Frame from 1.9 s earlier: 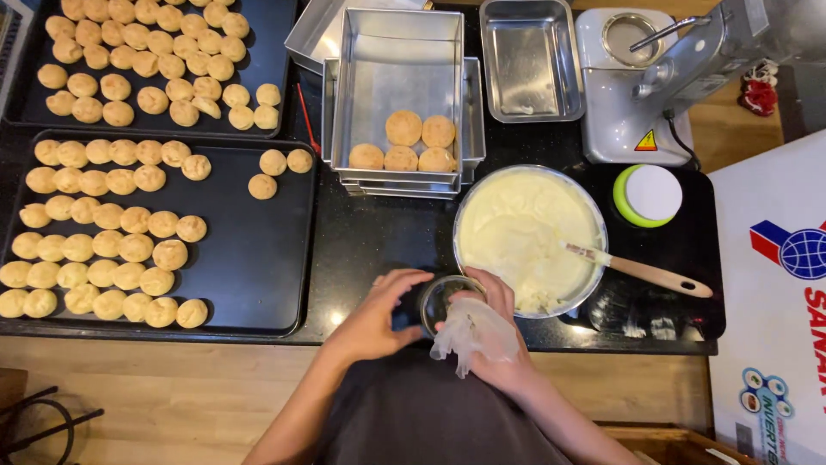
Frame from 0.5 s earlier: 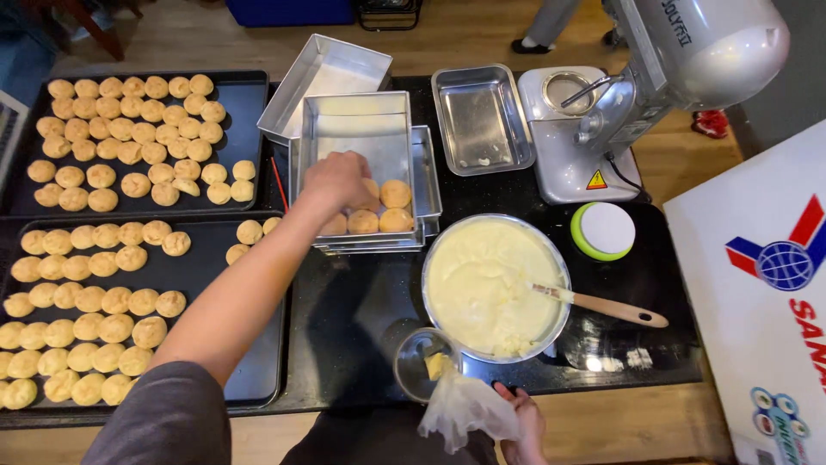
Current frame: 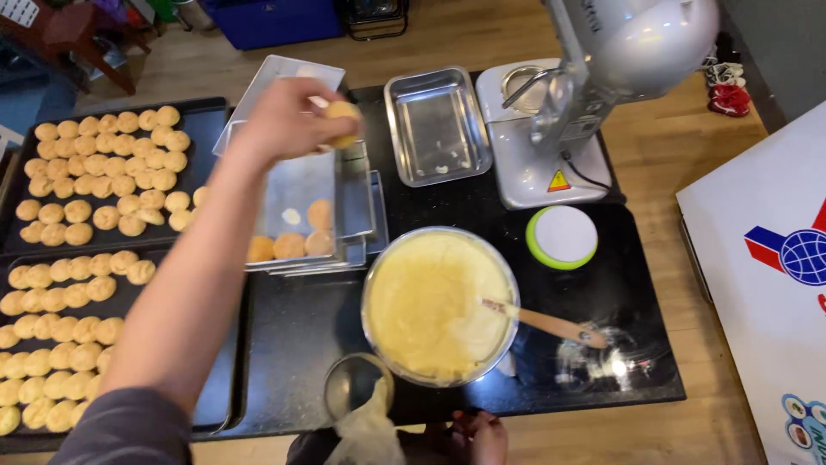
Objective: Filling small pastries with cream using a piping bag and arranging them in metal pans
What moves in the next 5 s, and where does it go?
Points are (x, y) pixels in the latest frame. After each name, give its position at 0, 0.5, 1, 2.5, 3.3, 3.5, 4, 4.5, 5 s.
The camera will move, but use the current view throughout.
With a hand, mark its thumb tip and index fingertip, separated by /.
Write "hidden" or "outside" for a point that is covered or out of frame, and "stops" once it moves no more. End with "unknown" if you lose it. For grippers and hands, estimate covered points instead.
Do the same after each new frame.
long red plastic spoon: (232, 212) (232, 212) (232, 212) (232, 212) (246, 207) (221, 190) (35, 314) (41, 339) outside
large golden round pastry: (341, 123) hidden hidden (455, 164) stops
small golden round pastry: (202, 259) (202, 259) (202, 259) (202, 259) (201, 274) (195, 280) (209, 278) stops
small golden round pastry: (130, 333) (130, 333) (130, 333) (130, 333) (130, 333) (130, 333) (122, 335) (114, 337) (17, 374)
left hand: (357, 126)/(346, 115) (476, 163)/(458, 147) (463, 165)/(467, 145) (127, 392)/(122, 375) (177, 296)/(164, 261) (173, 306)/(156, 268) (125, 314)/(109, 296) (75, 338)/(92, 339) outside

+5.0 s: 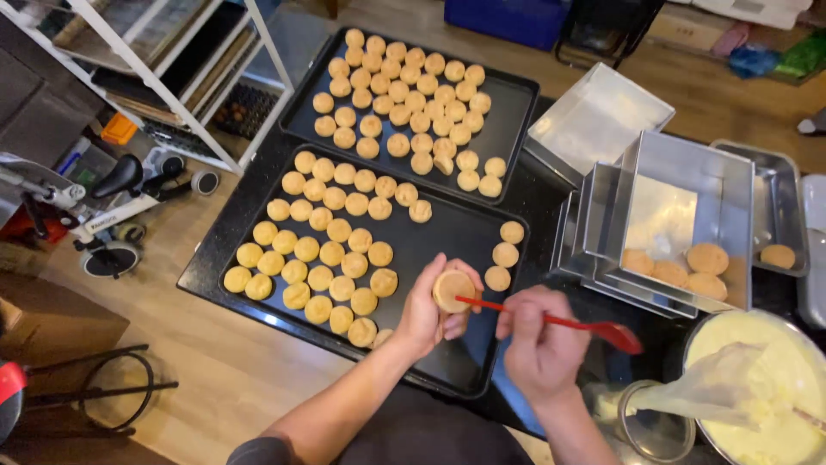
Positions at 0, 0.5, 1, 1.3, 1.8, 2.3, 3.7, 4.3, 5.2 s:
long red plastic spoon: (549, 319) (514, 318) (510, 312) (511, 314) (507, 321) (545, 339) (531, 335) (579, 335) (551, 278)
small golden round pastry: (453, 291) (457, 294) (462, 304) (461, 313) (460, 327) (477, 324) (494, 297) stops
small golden round pastry: (383, 338) (383, 338) (383, 338) (383, 338) (383, 338) (383, 338) (382, 333) (458, 323) (483, 322)
left hand: (446, 255)/(478, 288) (452, 257)/(475, 291) (459, 267)/(480, 296) (465, 286)/(471, 311) (456, 297)/(464, 327) (469, 296)/(479, 327) (448, 333)/(435, 311) (455, 293)/(480, 311) (489, 270)/(493, 297)
right hand: (530, 302)/(510, 308) (480, 294)/(467, 305) (469, 296)/(459, 305) (472, 303)/(464, 320) (475, 314)/(461, 326) (526, 331)/(506, 332) (509, 325)/(493, 332) (551, 323)/(517, 333) (509, 276)/(494, 294)

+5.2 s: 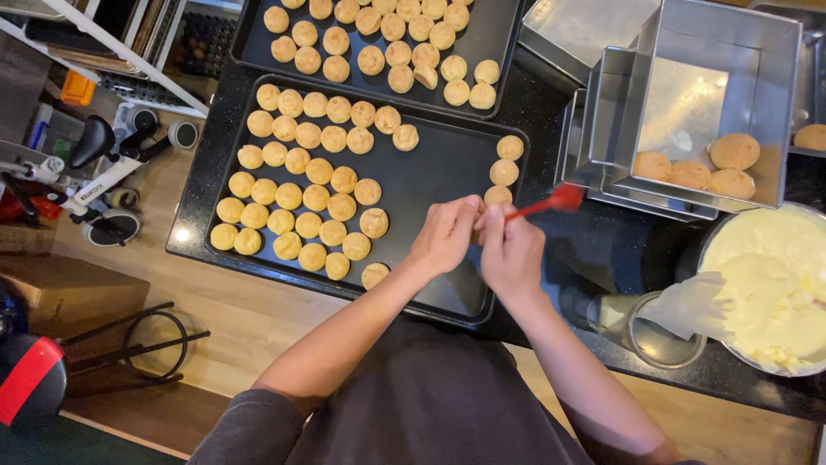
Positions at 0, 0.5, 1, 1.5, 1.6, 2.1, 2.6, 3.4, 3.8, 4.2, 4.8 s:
long red plastic spoon: (532, 209) (581, 221) (532, 241) (441, 249) (437, 251) (410, 267) (495, 268) (532, 305) (522, 294) (490, 317) (492, 294)
small golden round pastry: (356, 245) (356, 245) (356, 245) (357, 244) (351, 247) (380, 254) (434, 258) (474, 280) stops
small golden round pastry: (376, 275) (376, 275) (376, 275) (376, 275) (376, 275) (376, 275) (376, 275) (398, 284) (409, 288) (429, 284) (442, 290)
left hand: (472, 201)/(479, 230) (497, 260)/(483, 233) (355, 276)/(337, 252) (362, 257)/(354, 236) (359, 247)/(345, 234) (362, 221)/(399, 241) (415, 233)/(446, 252) (413, 287)/(401, 261) (396, 256)/(427, 270) (421, 246)/(457, 269) (431, 258)/(456, 283)
right hand: (493, 206)/(478, 227) (559, 204)/(534, 215) (508, 234)/(491, 249) (419, 245)/(407, 261) (415, 244)/(402, 260) (362, 254)/(361, 267) (469, 255)/(445, 267) (516, 290)/(495, 299) (499, 277)/(473, 289) (449, 296)/(432, 303) (459, 283)/(445, 298)

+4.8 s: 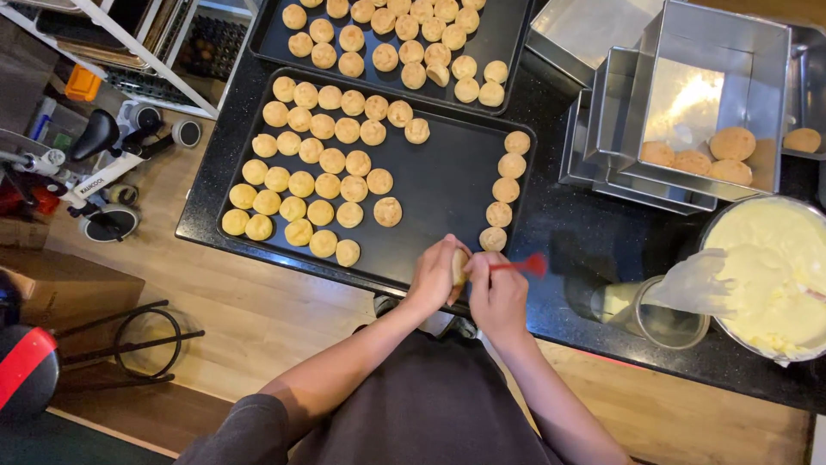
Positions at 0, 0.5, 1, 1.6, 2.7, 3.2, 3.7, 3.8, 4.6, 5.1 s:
long red plastic spoon: (511, 266) (563, 267) (564, 254) (555, 233) (562, 202) (566, 191) (611, 239) (593, 260) (538, 235) (568, 235)
small golden round pastry: (460, 266) (480, 290) stops
small golden round pastry: (417, 130) (417, 130) (425, 133) (446, 151) (478, 207) (486, 217) (467, 207) (468, 204) (462, 203) (465, 170)
small golden round pastry: (400, 114) (400, 114) (400, 114) hidden (465, 248) (476, 255) (463, 242) (464, 239) (460, 231) (495, 226)
left hand: (449, 236)/(472, 261) (495, 303)/(474, 275) (430, 152)/(423, 117) (463, 156)/(451, 123) (462, 182)/(495, 178) (483, 197)/(512, 201) (451, 188)/(480, 184) (451, 186)/(482, 182) (440, 187)/(468, 186) (481, 163)/(458, 154)
right hand: (480, 254)/(465, 271) (543, 251)/(520, 264) (540, 239)/(519, 252) (533, 218)/(512, 234) (505, 187)/(487, 201) (534, 186)/(504, 210) (585, 217)/(534, 232) (554, 239)/(514, 252) (512, 221)/(485, 230) (552, 217)/(522, 226)

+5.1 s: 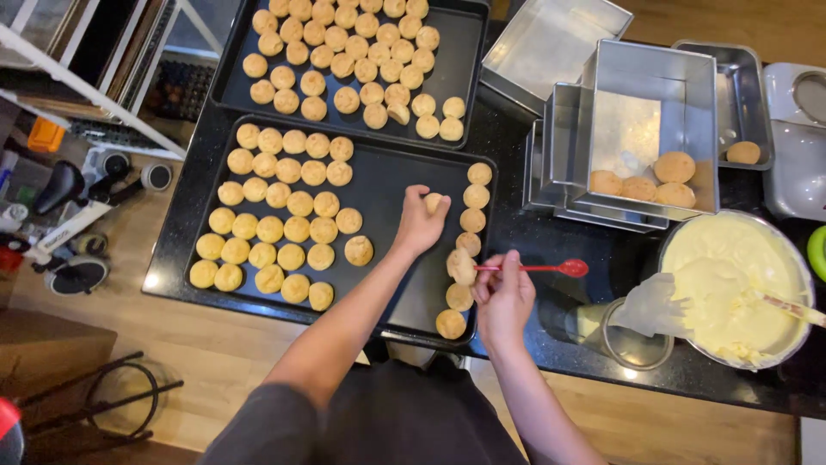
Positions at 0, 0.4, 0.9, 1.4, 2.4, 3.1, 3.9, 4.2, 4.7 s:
long red plastic spoon: (532, 269) (574, 281) (503, 262) (489, 277) (469, 295) (520, 280) (515, 277) (524, 271) (525, 238)
small golden round pastry: (434, 204) (453, 173) stops
small golden round pastry: (461, 266) (498, 264) (443, 250) (431, 261) (411, 269) (434, 216) (451, 196) stops
small golden round pastry: (341, 149) (341, 149) (341, 149) (341, 149) (341, 149) (341, 149) (358, 153) (370, 158) (420, 199)
small golden round pastry: (339, 173) (339, 173) (339, 173) (339, 173) (339, 173) (339, 173) hidden hidden (417, 234)
left hand: (447, 199)/(424, 191) (475, 178)/(458, 180) (433, 225)/(457, 256) (414, 237)/(440, 266) (400, 243)/(426, 268) (445, 210)/(431, 216) (372, 172)/(356, 143) (380, 167)/(358, 143) (408, 184)/(433, 184)
right hand: (515, 252)/(488, 263) (558, 263)/(529, 269) (473, 244)/(452, 253) (462, 259)/(441, 272) (436, 277)/(419, 285) (504, 262)/(478, 267) (496, 263)/(473, 273) (502, 255)/(479, 264) (501, 219)/(477, 231)

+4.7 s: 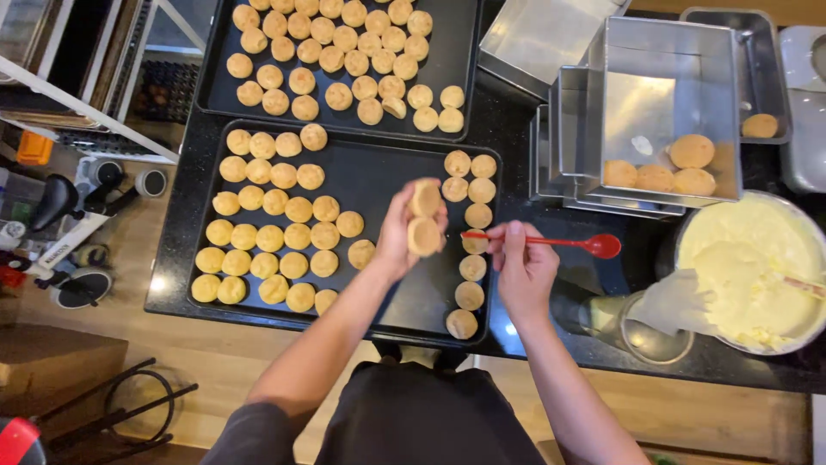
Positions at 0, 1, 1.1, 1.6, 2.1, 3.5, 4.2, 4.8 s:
long red plastic spoon: (541, 240) (533, 244) (537, 265) (521, 328) (524, 282) (519, 308) (509, 320) (529, 292)
small golden round pastry: (425, 199) (461, 280) (453, 270) (450, 262) (444, 255) (446, 229) stops
small golden round pastry: (423, 236) (453, 325) (448, 315) (445, 303) (450, 298) (443, 255) stops
small golden round pastry: (350, 223) (350, 223) (350, 223) (350, 223) (350, 223) hidden hidden (390, 187)
left hand: (411, 185)/(437, 182) (450, 261)/(478, 259) (442, 254)/(470, 253) (429, 241)/(469, 244) (418, 244)/(451, 239) (361, 241)/(359, 211) (381, 236)/(391, 187) (396, 183)/(391, 179)
right hand: (514, 221)/(488, 234) (501, 241)/(475, 269) (499, 251)/(472, 270) (467, 311)/(448, 330) (491, 276)/(466, 302) (497, 297)/(479, 312) (483, 310)/(468, 329) (503, 274)/(480, 290)

